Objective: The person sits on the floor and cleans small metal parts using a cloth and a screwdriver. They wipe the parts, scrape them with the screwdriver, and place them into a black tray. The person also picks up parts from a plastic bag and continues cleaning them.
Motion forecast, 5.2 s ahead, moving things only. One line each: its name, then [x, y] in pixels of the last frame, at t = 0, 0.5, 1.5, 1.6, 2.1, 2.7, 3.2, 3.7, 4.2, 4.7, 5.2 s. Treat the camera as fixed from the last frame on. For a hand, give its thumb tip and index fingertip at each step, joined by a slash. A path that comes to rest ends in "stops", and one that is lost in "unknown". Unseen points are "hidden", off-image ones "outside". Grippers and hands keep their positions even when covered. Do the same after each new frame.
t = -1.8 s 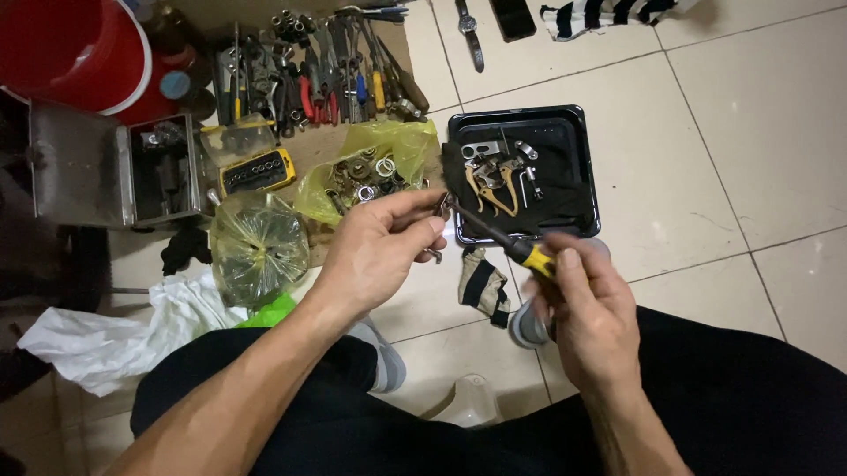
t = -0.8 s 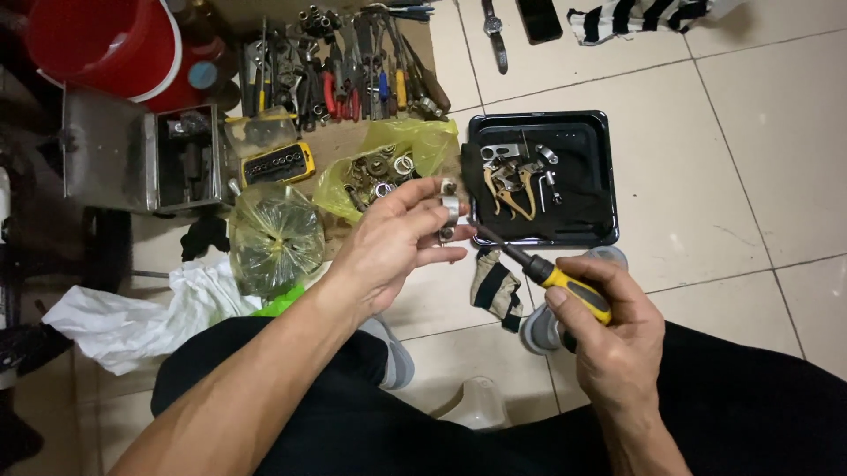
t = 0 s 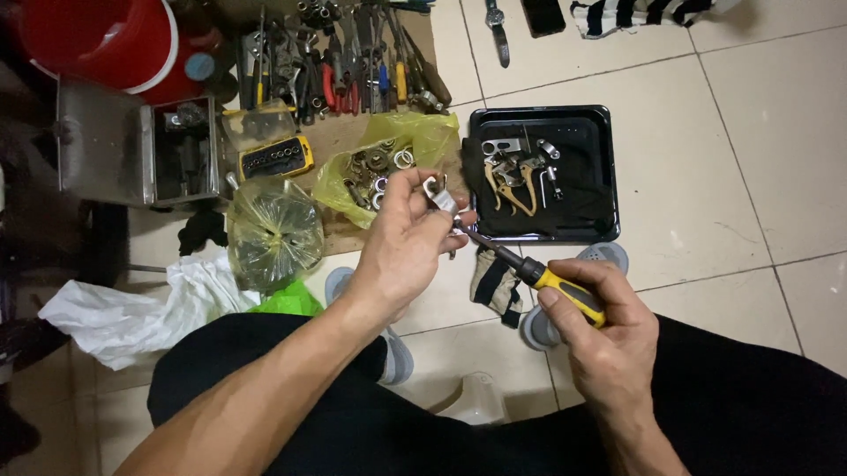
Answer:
yellow and black screwdriver: [533, 272] [538, 273] [584, 255] [560, 261] [531, 265] [532, 250] [529, 275] [512, 302] stops
silver metal clamp: [443, 200] [449, 206] [428, 183] [425, 190] [442, 225] [490, 257] [470, 242] [464, 239] stops
left hand: [441, 213]/[440, 174] [450, 227]/[449, 187] [429, 189]/[421, 153] [432, 193]/[426, 170] [446, 217]/[446, 210] [491, 265]/[497, 258] [466, 251]/[480, 236] [463, 251]/[469, 233] [461, 253]/[464, 230] stops
right hand: [547, 299]/[551, 273] [558, 291]/[556, 272] [605, 274]/[579, 241] [582, 284]/[563, 250] [508, 280]/[507, 257] [505, 255]/[507, 249] [525, 295]/[515, 263] [512, 322]/[507, 288] [511, 319]/[504, 290] [502, 324]/[501, 290] [518, 311]/[502, 288]

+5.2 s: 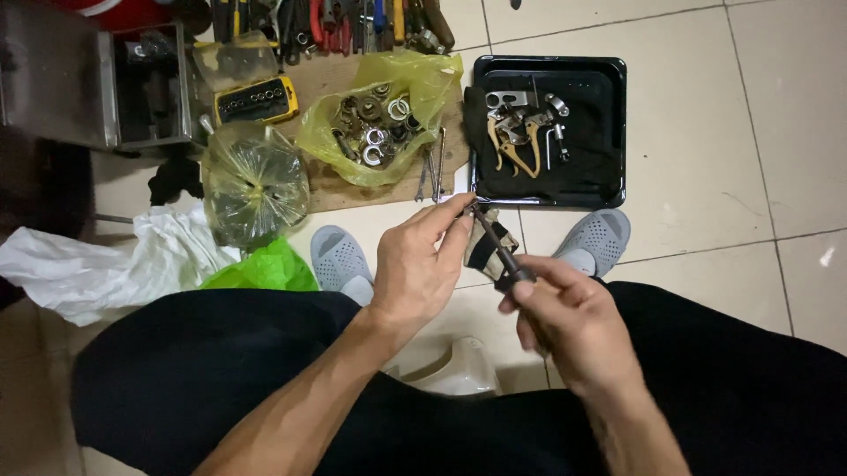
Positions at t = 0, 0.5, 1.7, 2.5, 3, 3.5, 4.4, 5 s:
yellow and black screwdriver: [516, 278] [521, 273] [517, 284] [519, 284] [523, 275] [524, 273] [534, 283] [527, 280]
silver metal clamp: [470, 210] [468, 211] [469, 214] [472, 214] [473, 215] [479, 225] [481, 234] [499, 246]
left hand: [465, 225]/[469, 197] [462, 226]/[467, 200] [462, 226]/[471, 202] [464, 228]/[473, 204] [468, 230]/[474, 208] [476, 238]/[484, 214] [487, 244]/[494, 222] [490, 254]/[499, 235]
right hand: [525, 288]/[509, 261] [524, 287]/[517, 266] [532, 269]/[511, 260] [529, 270]/[515, 258] [517, 284]/[519, 260] [513, 280]/[519, 271] [512, 283]/[524, 274] [508, 244]/[502, 259]

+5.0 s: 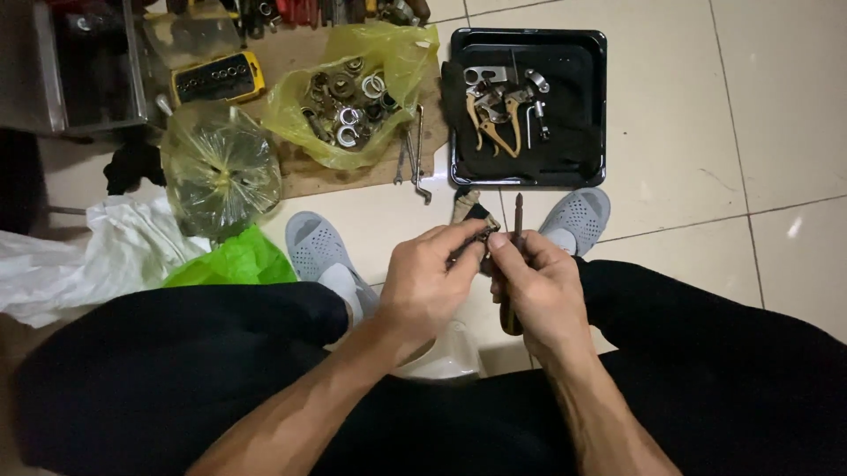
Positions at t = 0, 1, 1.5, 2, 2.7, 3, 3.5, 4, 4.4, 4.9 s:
yellow and black screwdriver: [513, 271] [518, 260] [511, 270] [513, 267] [515, 264] [518, 254] [514, 247] [469, 181] [455, 178] [461, 200]
silver metal clamp: [484, 237] [486, 241] [485, 244] [483, 247] [480, 249] [474, 250] [471, 250] [460, 238] [446, 242] [441, 236]
left hand: [476, 246]/[484, 225] [479, 251]/[485, 228] [477, 253]/[484, 231] [474, 252]/[482, 235] [469, 251]/[478, 235] [473, 256]/[480, 235] [460, 247]/[465, 235] [452, 243]/[460, 234] [437, 253]/[446, 238] [432, 243]/[435, 231]
right hand: [494, 234]/[487, 250] [488, 246]/[488, 253] [497, 238]/[494, 249] [485, 243]/[490, 252] [481, 251]/[492, 250] [478, 255]/[492, 248] [476, 250]/[488, 240] [457, 199]/[460, 196] [448, 183]/[451, 185] [449, 200]/[457, 198]

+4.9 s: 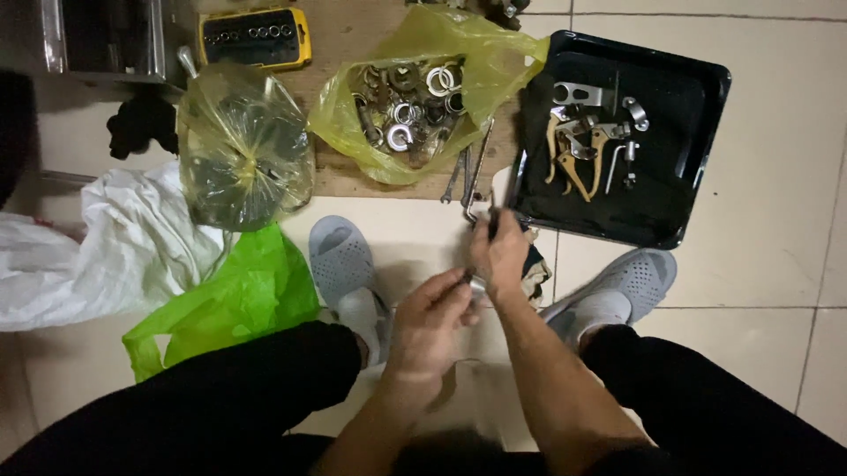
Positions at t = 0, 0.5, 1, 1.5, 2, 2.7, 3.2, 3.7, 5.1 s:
yellow and black screwdriver: [494, 222] [463, 278] [434, 286] stops
silver metal clamp: [475, 282] [447, 260] [425, 247] [481, 231] [495, 244] [492, 241] [505, 239] hidden hidden
beige and black striped cloth: [533, 268] [533, 268] [524, 269] [577, 272] [571, 292] [518, 280] [510, 274] stops
black rag: [142, 124] [142, 124] [142, 124] [142, 124] [142, 124] [142, 124] [142, 124] [142, 124] [81, 69]
left hand: [466, 291]/[469, 271] [439, 260]/[437, 253] [423, 252]/[418, 243] [487, 243]/[480, 205] [495, 255]/[489, 211] [484, 227]/[496, 216] [489, 217]/[508, 210] [495, 235]/[517, 217] [47, 102]/[6, 67]
right hand: [482, 222]/[489, 220] [465, 285]/[476, 276] [514, 276]/[534, 273] [577, 252]/[585, 227] [571, 271]/[575, 245] [547, 254]/[559, 246] [527, 261]/[522, 255] [520, 250]/[506, 247] unknown

